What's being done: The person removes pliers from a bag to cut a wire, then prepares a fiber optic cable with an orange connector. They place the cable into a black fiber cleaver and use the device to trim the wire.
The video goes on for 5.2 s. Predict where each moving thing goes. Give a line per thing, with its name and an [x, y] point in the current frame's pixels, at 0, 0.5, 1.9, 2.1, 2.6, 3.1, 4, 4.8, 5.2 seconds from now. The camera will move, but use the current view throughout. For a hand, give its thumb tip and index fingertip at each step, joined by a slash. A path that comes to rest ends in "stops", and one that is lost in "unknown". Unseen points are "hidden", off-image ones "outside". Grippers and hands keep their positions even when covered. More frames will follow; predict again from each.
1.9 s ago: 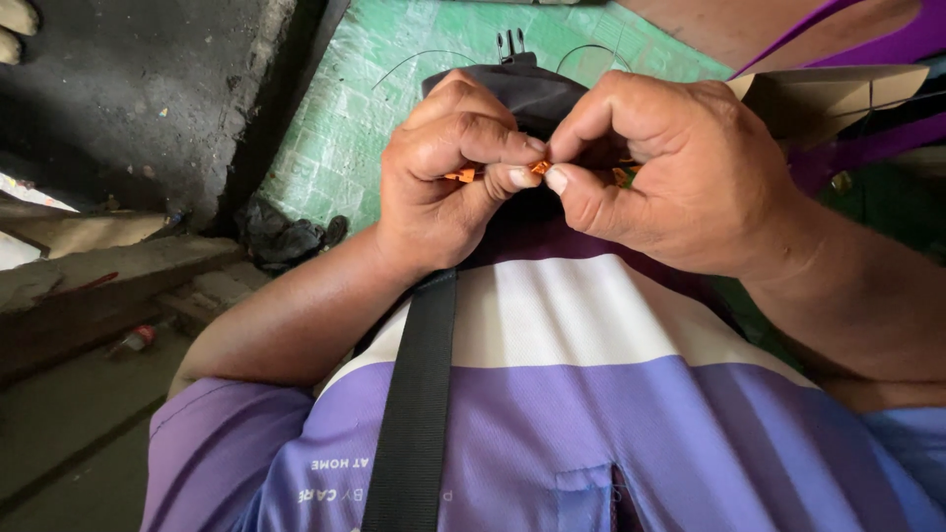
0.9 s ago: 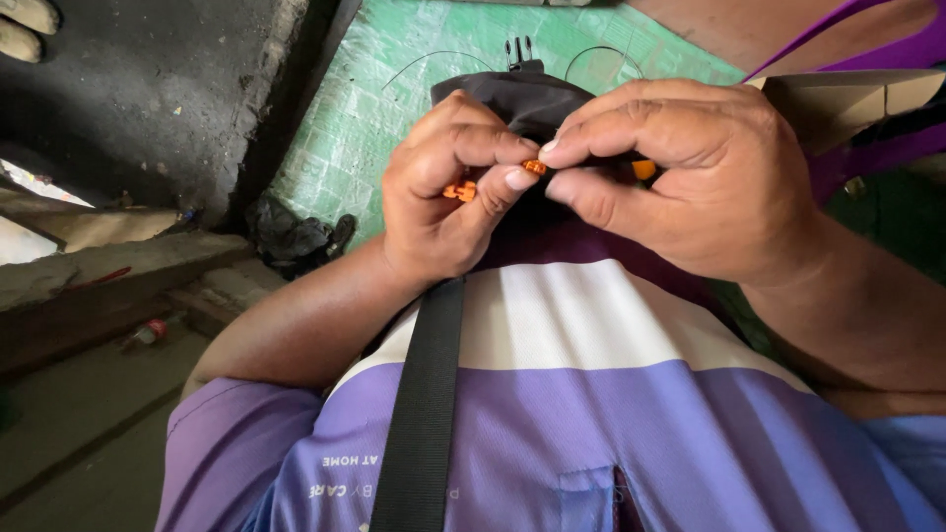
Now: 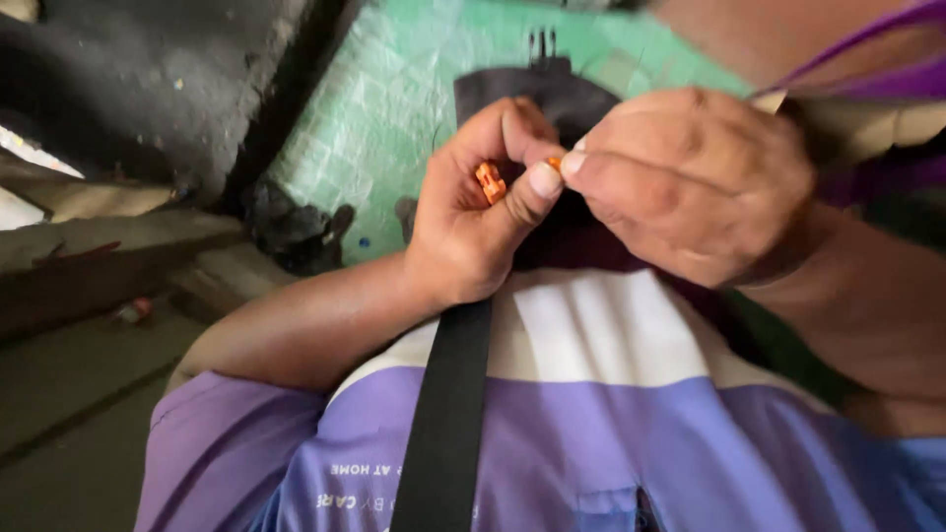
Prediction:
black fiber cable with small orange connector clip: [554, 163] [518, 110] [549, 1] [664, 62] [716, 118] [710, 117] [680, 78] [670, 74] [662, 64]
long orange plastic fiber holder: [491, 183] [468, 155] [473, 98] [532, 136] [573, 182] [559, 185] [546, 169] [542, 163] [544, 149]
left hand: [560, 171]/[545, 185] [512, 111]/[511, 136] [526, 33]/[562, 37] [623, 100]/[645, 108] [663, 172]/[660, 138] [657, 176]/[630, 163] [637, 143]/[611, 150] [635, 137]/[596, 169] [634, 142]/[596, 155]
right hand: [587, 167]/[579, 163] [545, 112]/[520, 105] [669, 24]/outside [679, 74]/[661, 32] [701, 151]/[705, 115] [706, 150]/[692, 113] [692, 95]/[681, 70] [685, 87]/[682, 64] [675, 86]/[674, 72]

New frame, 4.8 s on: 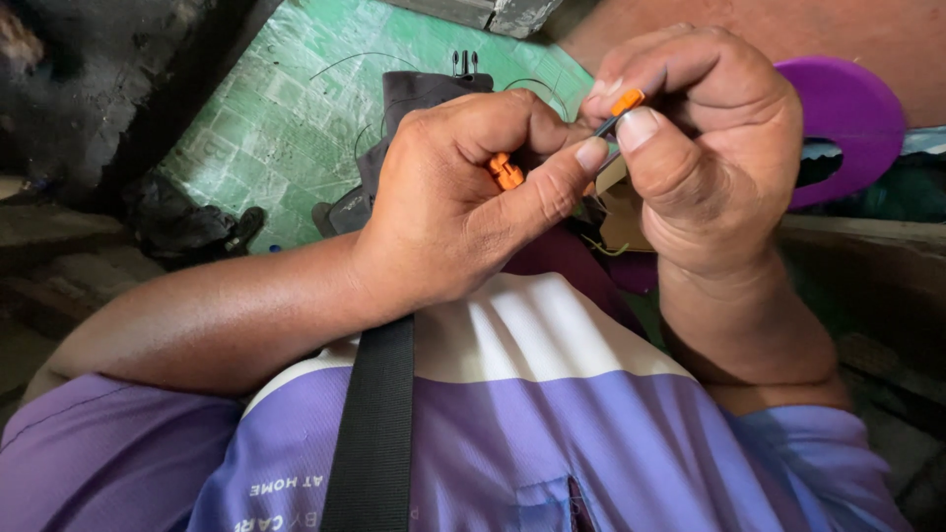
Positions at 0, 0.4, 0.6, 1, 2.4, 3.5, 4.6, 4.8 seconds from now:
black fiber cable with small orange connector clip: [627, 102] [622, 92] [620, 98] [622, 112] [616, 112] [623, 134] [652, 187] [643, 200]
long orange plastic fiber holder: [506, 171] [508, 158] [503, 163] [506, 169] [501, 160] [500, 170] [515, 207] [516, 193]
left hand: [595, 154]/[555, 182] [593, 160]/[556, 169] [589, 149]/[552, 172] [591, 160]/[548, 185] [582, 153]/[550, 174] [580, 172]/[560, 193] [604, 226]/[571, 219] [602, 208]/[601, 203]
right hand: [638, 115]/[635, 95] [635, 112]/[629, 101] [629, 115]/[628, 95] [632, 122]/[637, 99] [618, 133]/[620, 103] [623, 161]/[616, 134] [637, 200]/[648, 166] [624, 219]/[641, 176]

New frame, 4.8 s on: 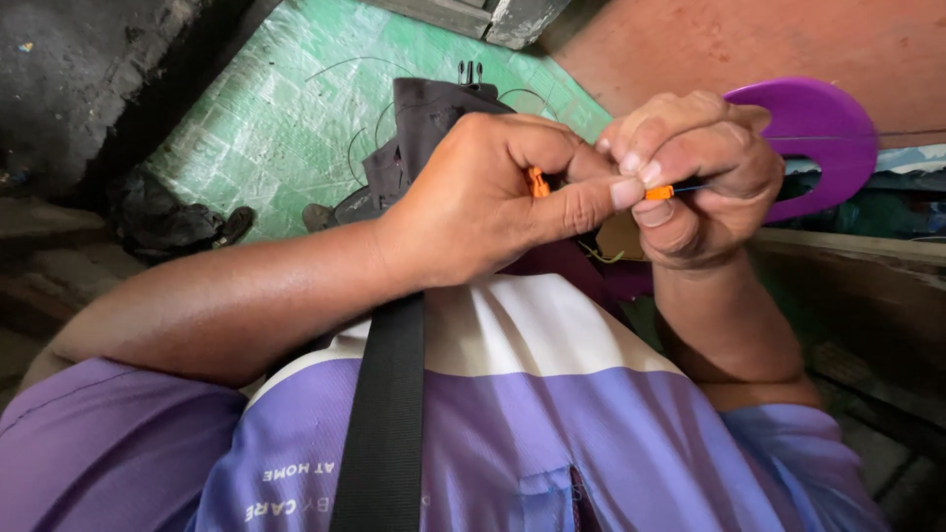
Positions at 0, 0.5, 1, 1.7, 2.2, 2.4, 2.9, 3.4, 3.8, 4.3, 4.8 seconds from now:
black fiber cable with small orange connector clip: [659, 192] [640, 187] [638, 179] [628, 191] [623, 189] [626, 184] [616, 174] [610, 172] [610, 176] [615, 168] [605, 114]
long orange plastic fiber holder: [538, 183] [534, 176] [534, 178] [530, 194] [532, 194] [537, 189] [535, 184] [531, 170] [527, 161] [522, 162] [503, 134]
left hand: [623, 198]/[617, 195] [611, 193]/[590, 208] [612, 188]/[585, 194] [589, 209]/[572, 203] [599, 204]/[562, 202] [601, 200]/[562, 203] [596, 186]/[562, 187] [590, 176]/[555, 185] [583, 183]/[570, 195] [592, 182]/[610, 165] [588, 132]/[598, 125]
right hand: [643, 208]/[656, 171] [634, 207]/[643, 168] [628, 200]/[633, 160] [616, 200]/[636, 160] [599, 184]/[634, 166] [605, 178]/[635, 164] [593, 169]/[621, 153] [581, 160]/[616, 154] [578, 165]/[617, 166] [587, 186]/[626, 161] [594, 157]/[631, 105]

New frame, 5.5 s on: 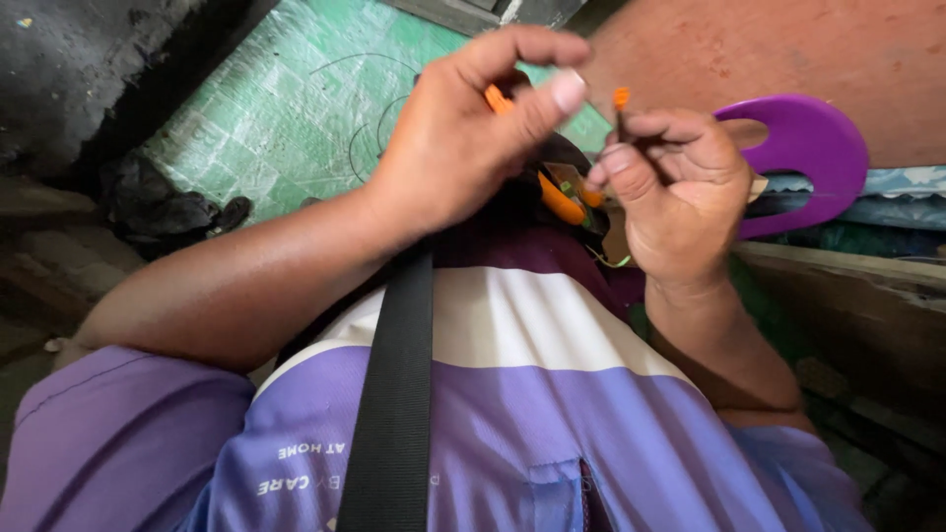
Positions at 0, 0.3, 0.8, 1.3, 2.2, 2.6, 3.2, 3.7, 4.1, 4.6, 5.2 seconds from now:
black fiber cable with small orange connector clip: [621, 100] [645, 86] [644, 43] [681, 102] [633, 114] [595, 114] [565, 128] [556, 128] [553, 129] [542, 117] [535, 111]
long orange plastic fiber holder: [501, 103] [490, 121] [516, 172] [555, 142] [556, 90] [522, 88] [536, 92] [527, 92] [522, 100] [503, 76] [508, 76]
left hand: [577, 91]/[584, 72] [494, 36]/[536, 26] [550, 116]/[562, 34] [538, 146]/[554, 85] [552, 133]/[575, 96] [504, 81]/[539, 67] [532, 111]/[530, 106] [536, 116]/[527, 114] [525, 106]/[517, 114] [498, 81]/[498, 91] [507, 86]/[508, 81]
right hand: [616, 160]/[637, 136] [639, 143]/[656, 123] [521, 181]/[569, 106] [607, 179]/[597, 136] [581, 170]/[606, 130] [603, 161]/[594, 134] [570, 130]/[580, 120] [557, 132]/[572, 120] [558, 137]/[562, 122] [560, 158]/[548, 122] [561, 157]/[535, 117]

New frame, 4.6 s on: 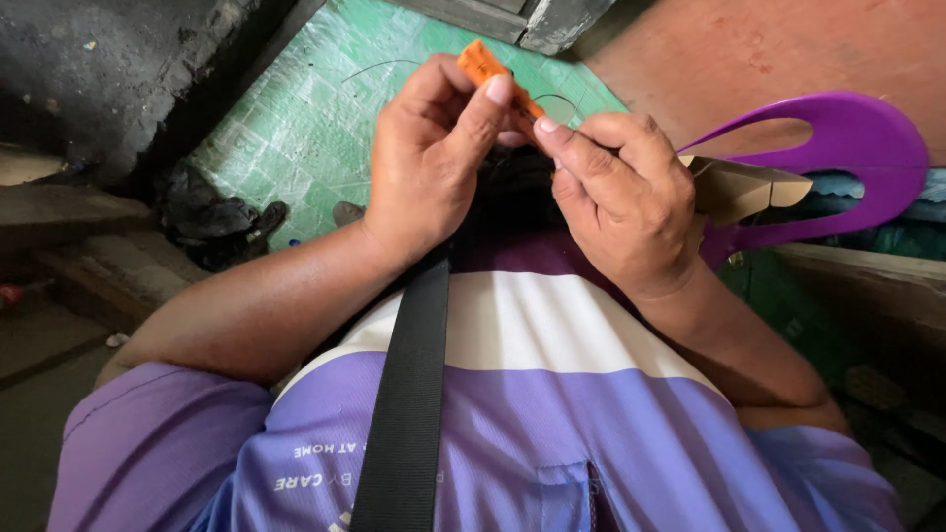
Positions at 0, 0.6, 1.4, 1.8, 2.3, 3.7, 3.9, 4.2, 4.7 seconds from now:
black fiber cable with small orange connector clip: [541, 120] [535, 114] hidden hidden [598, 137] [590, 121] [585, 117] [594, 121] [708, 95]
long orange plastic fiber holder: [500, 81] [506, 81] [541, 118] [539, 117] [518, 91] [510, 61] [507, 60] [515, 57] [664, 75]
green connector in clear packet: hidden hidden hidden hidden [612, 233] [587, 174] [621, 178] [629, 231] [636, 258]
left hand: [495, 87]/[496, 97] [505, 91]/[507, 86] [529, 110]/[538, 114] [528, 102]/[560, 90] [491, 79]/[531, 81] [472, 41]/[520, 62] [469, 42]/[522, 36] [481, 32]/[527, 54] [649, 122]/[649, 81]
right hand: [564, 160]/[545, 125] [565, 158]/[534, 121] [563, 158]/[561, 152] [566, 155]/[565, 151] [641, 285]/[641, 260] [609, 191]/[611, 174] [634, 201]/[641, 194] [651, 248]/[666, 239] [650, 283]/[668, 270]

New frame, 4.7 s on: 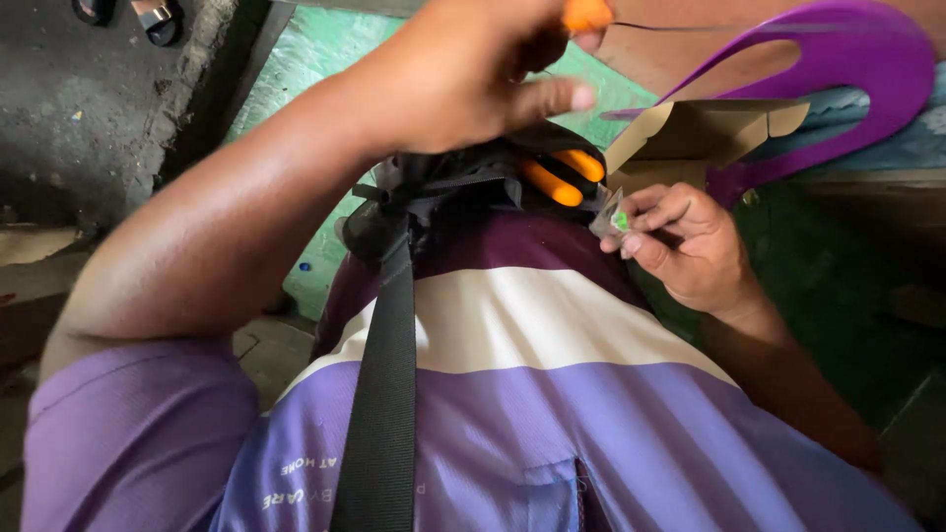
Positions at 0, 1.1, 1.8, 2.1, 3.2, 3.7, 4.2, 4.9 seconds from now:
black fiber cable with small orange connector clip: [636, 27] [625, 47] [640, 54] [640, 30] [614, 38] [662, 39] [660, 48] [656, 60]
long orange plastic fiber holder: [585, 15] [583, 59] [603, 58] [604, 56] [616, 116] [626, 49] [637, 44] [623, 26]
orange-handled pliers: [562, 174] [553, 202] [559, 189] [559, 189] [713, 252] [617, 212] [558, 169] hidden
green connector in clear packet: [615, 220] [546, 272] hidden hidden hidden hidden hidden hidden
left hand: [577, 68]/[575, 25] [539, 115]/[566, 63] [551, 109]/[586, 60] [555, 110]/[588, 65] [564, 195]/[595, 109] [572, 110]/[596, 70] [605, 85]/[611, 56] [601, 122]/[589, 59]
right hand: [633, 244]/[651, 228] [577, 290]/[587, 274] [576, 171]/[569, 147] [578, 157]/[585, 145] [828, 287]/[826, 256] [641, 270]/[668, 253] [558, 214]/[568, 189] [577, 230]/[575, 220]

